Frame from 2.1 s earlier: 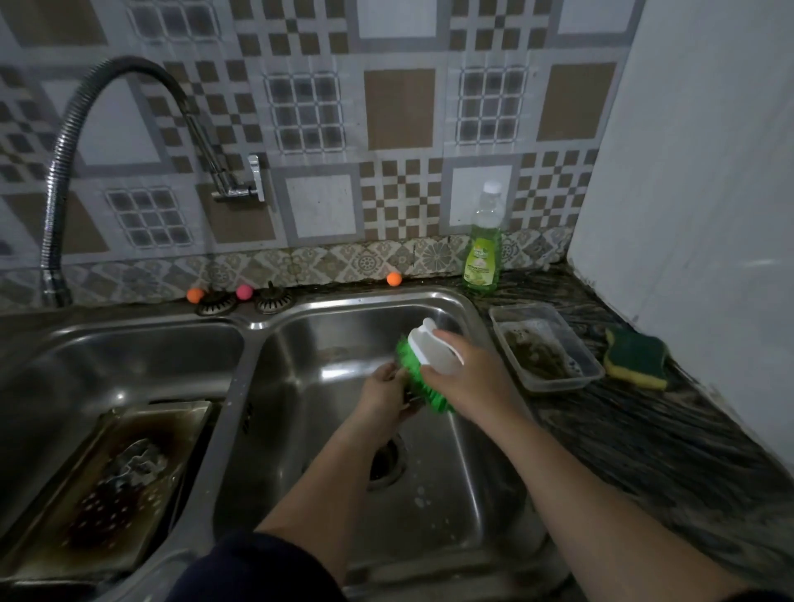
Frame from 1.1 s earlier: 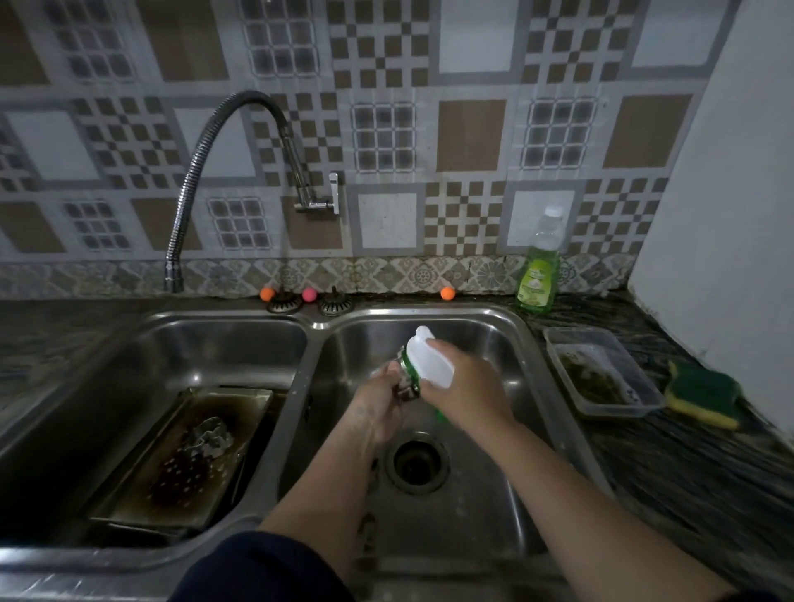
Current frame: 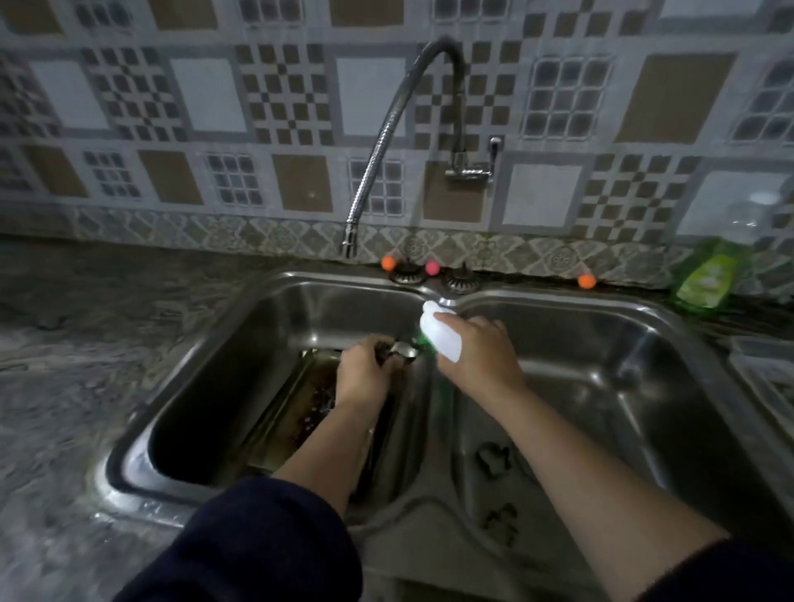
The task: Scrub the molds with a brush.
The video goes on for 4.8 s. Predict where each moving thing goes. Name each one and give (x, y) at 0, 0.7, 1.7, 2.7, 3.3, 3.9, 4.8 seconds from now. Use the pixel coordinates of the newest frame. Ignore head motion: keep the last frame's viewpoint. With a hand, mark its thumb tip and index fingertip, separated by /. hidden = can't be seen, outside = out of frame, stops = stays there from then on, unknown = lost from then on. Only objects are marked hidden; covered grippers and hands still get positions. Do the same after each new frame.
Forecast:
white scrub brush with green bristles: (439, 333) (430, 352) (574, 405) outside (692, 393) (691, 404) (647, 369)
small metal mold: (399, 351) (350, 373) (367, 382) stops
small metal mold: (494, 459) (494, 459) (486, 453) (646, 376) (622, 387) (600, 381) (586, 347)
left hand: (396, 359)/(391, 345) (361, 372)/(357, 360) (508, 456)/(488, 436) (665, 397)/(635, 353) (650, 414)/(635, 386) (635, 390)/(605, 367) (588, 345)/(619, 358)
right hand: (435, 353)/(432, 309) (426, 370)/(429, 329) (572, 422)/(572, 379) outside (686, 411)/(684, 357) (689, 388)/(694, 360) (638, 386)/(643, 337)

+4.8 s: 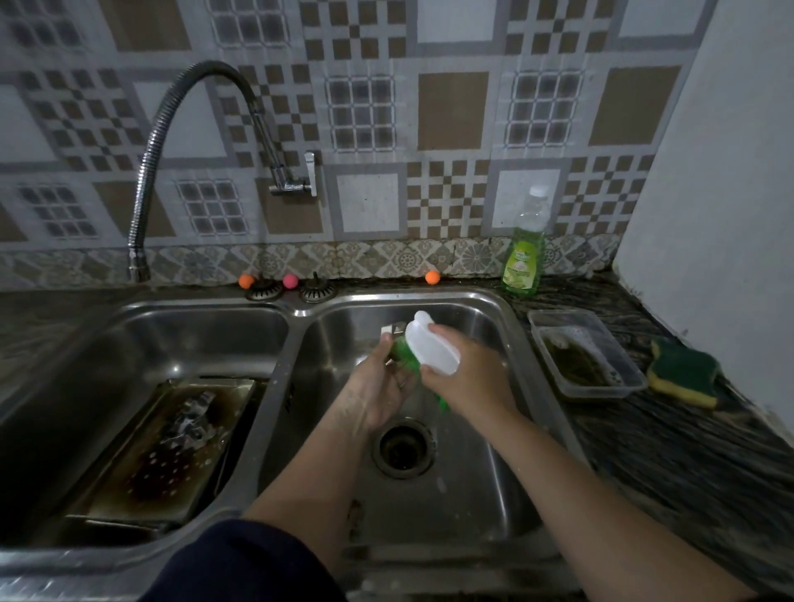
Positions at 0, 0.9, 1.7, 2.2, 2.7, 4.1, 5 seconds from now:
white scrub brush with green bristles: (428, 350) (222, 350) (260, 367) (382, 392) (409, 408) (465, 383) (503, 325)
small metal mold: (396, 338) (213, 376) (226, 388) (189, 427) stops
small metal mold: (355, 519) (355, 519) (355, 519) (355, 519) (346, 533) (405, 407) (445, 349)
left hand: (389, 335)/(415, 343) (206, 388)/(194, 366) (220, 385)/(218, 359) (354, 452)/(349, 414) (353, 532)/(342, 510) (408, 429)/(407, 386) (455, 365)/(442, 334)
right hand: (419, 366)/(425, 321) (216, 374)/(218, 329) (252, 388)/(258, 345) (373, 409)/(383, 365) (407, 424)/(410, 382) (458, 400)/(469, 358) (497, 339)/(506, 295)

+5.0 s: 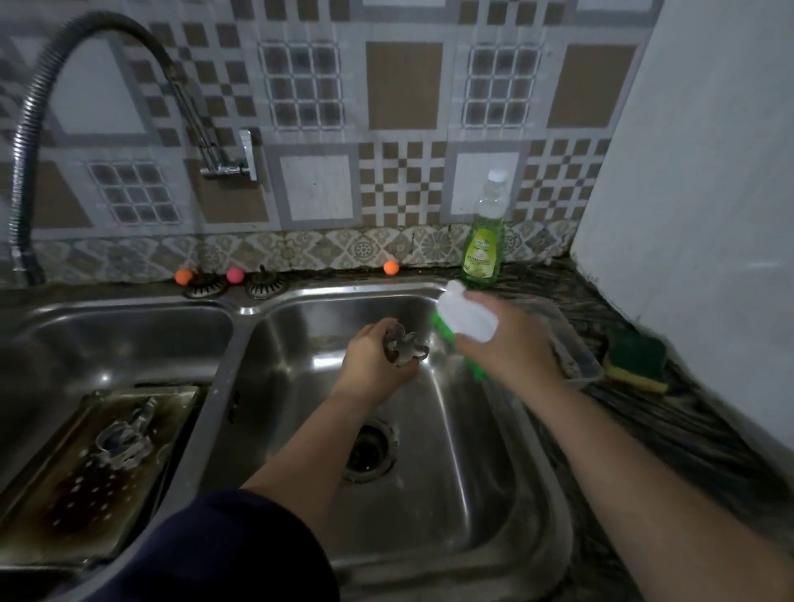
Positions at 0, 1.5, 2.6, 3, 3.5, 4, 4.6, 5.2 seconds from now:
white scrub brush with green bristles: (463, 320) (404, 411) (406, 328) (418, 340) (560, 409) (592, 439) (592, 439) hidden
small metal mold: (404, 345) (294, 374) (365, 335) (383, 352) (398, 372) (386, 385) (78, 498) (70, 452)
left hand: (415, 363)/(401, 331) (295, 362)/(303, 354) (365, 321)/(401, 336) (380, 341)/(401, 336) (413, 370)/(413, 357) (400, 392)/(385, 361) (109, 508)/(77, 483) (71, 459)/(76, 434)
right hand: (456, 336)/(465, 288) (337, 407)/(360, 380) (390, 366)/(395, 310) (417, 375)/(423, 319) (566, 452)/(589, 399) (489, 430)/(500, 390) (168, 495)/(184, 440) (143, 462)/(181, 397)

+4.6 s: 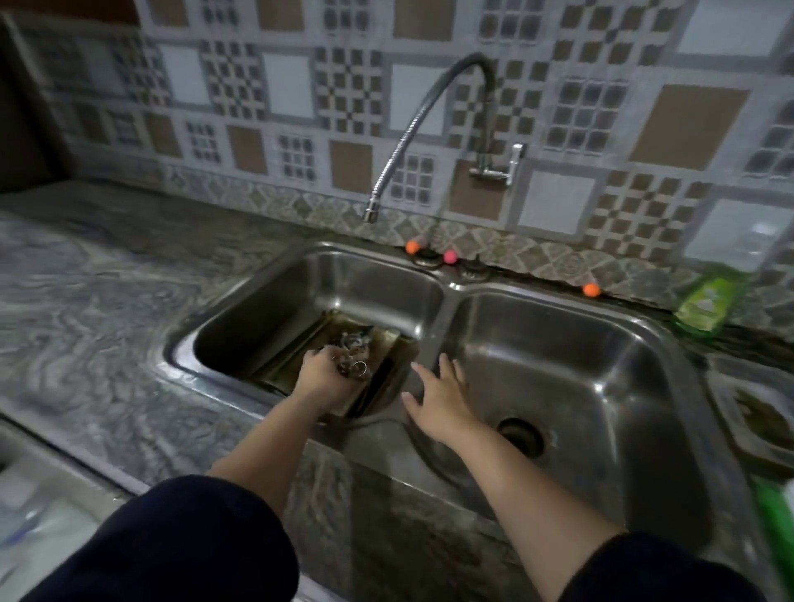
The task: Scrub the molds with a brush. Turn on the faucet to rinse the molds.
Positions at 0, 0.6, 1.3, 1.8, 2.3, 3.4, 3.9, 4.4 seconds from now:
small metal mold: (352, 365) (326, 342) hidden hidden hidden hidden hidden hidden
small metal mold: hidden hidden (387, 401) (387, 401) (387, 401) hidden (398, 315) (395, 319)
flexible chrome faucet spout: (418, 122) (418, 122) (418, 122) (423, 110) (424, 114) (399, 158) stops
chrome faucet lever: (514, 165) (514, 165) (514, 165) (510, 163) (515, 162) (500, 176) stops
left hand: (366, 380)/(347, 357) (322, 346)/(325, 331) (353, 201)/(363, 186) (385, 186)/(394, 132) (389, 187)/(399, 138) (340, 353)/(353, 337) (359, 294)/(369, 311) (357, 293)/(366, 290)
right hand: (404, 389)/(414, 358) (377, 363)/(409, 330) (374, 353)/(401, 335) (512, 174)/(524, 154) (514, 168)/(508, 160) (384, 374)/(385, 376) (363, 303)/(368, 298) (369, 302)/(374, 300)

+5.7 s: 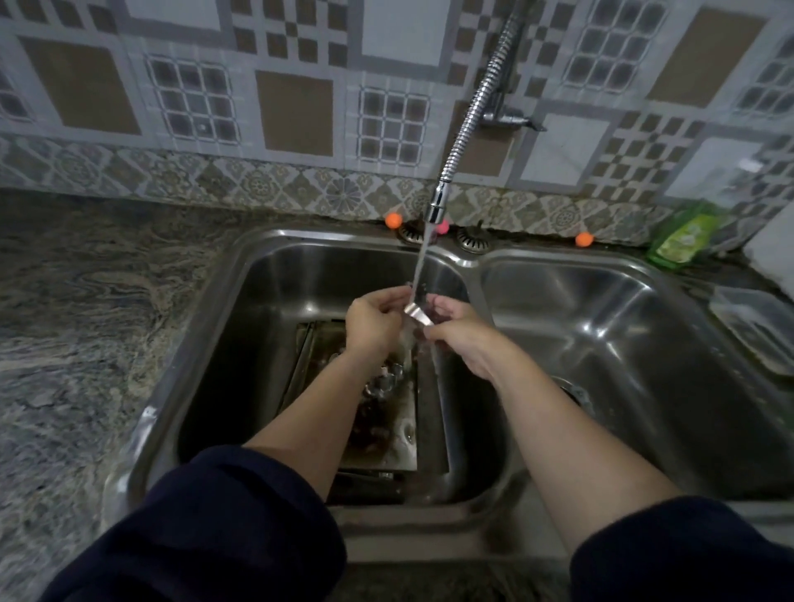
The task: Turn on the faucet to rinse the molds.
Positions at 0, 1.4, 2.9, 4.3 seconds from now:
small metal mold: (418, 312) (582, 360) (601, 389) (601, 389)
small metal mold: hidden hidden (410, 337) (514, 324)
left hand: (403, 309)/(412, 293) (526, 358)/(499, 319) (395, 331)/(405, 326) (485, 329)/(479, 308)
right hand: (414, 336)/(419, 299) (576, 367)/(578, 345) (410, 330)/(406, 322) (501, 341)/(514, 310)

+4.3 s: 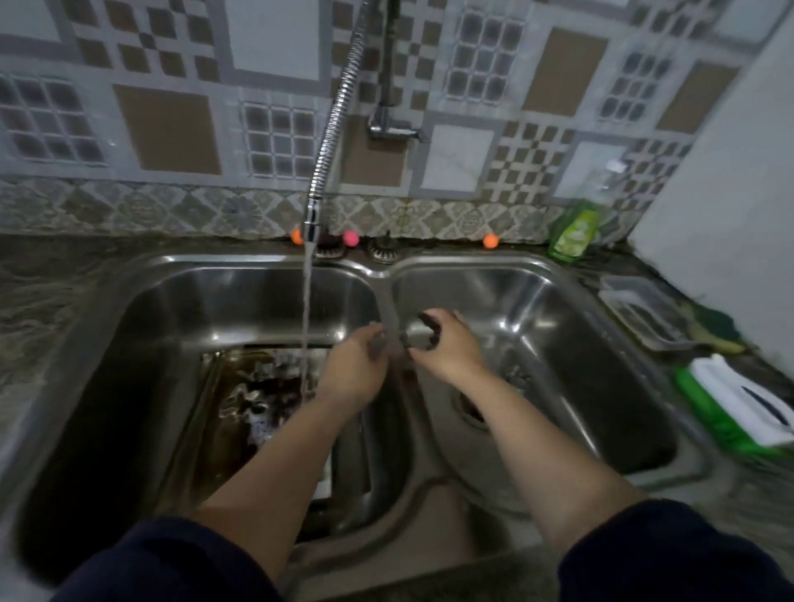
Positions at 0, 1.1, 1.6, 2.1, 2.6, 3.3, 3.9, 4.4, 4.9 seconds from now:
small metal mold: (426, 330) (512, 366) (538, 400) (538, 400) (538, 400) (538, 400) (538, 400) hidden hidden
small metal mold: hidden hidden hidden (298, 381) (306, 379) (304, 363) (374, 333) (528, 374) (534, 372)
left hand: (388, 341)/(383, 320) (446, 373)/(413, 332) (301, 422)/(299, 385) (288, 391)/(291, 370) (289, 361)/(302, 370) (290, 356)/(307, 358) (356, 349)/(351, 321) (447, 368)/(412, 326) (445, 366)/(410, 324)
right hand: (408, 351)/(420, 318) (505, 381)/(506, 356) (334, 411)/(318, 391) (295, 380)/(291, 391) (306, 372)/(299, 368) (314, 358)/(308, 357) (361, 328)/(368, 313) (527, 373)/(525, 367) (529, 373)/(526, 358)

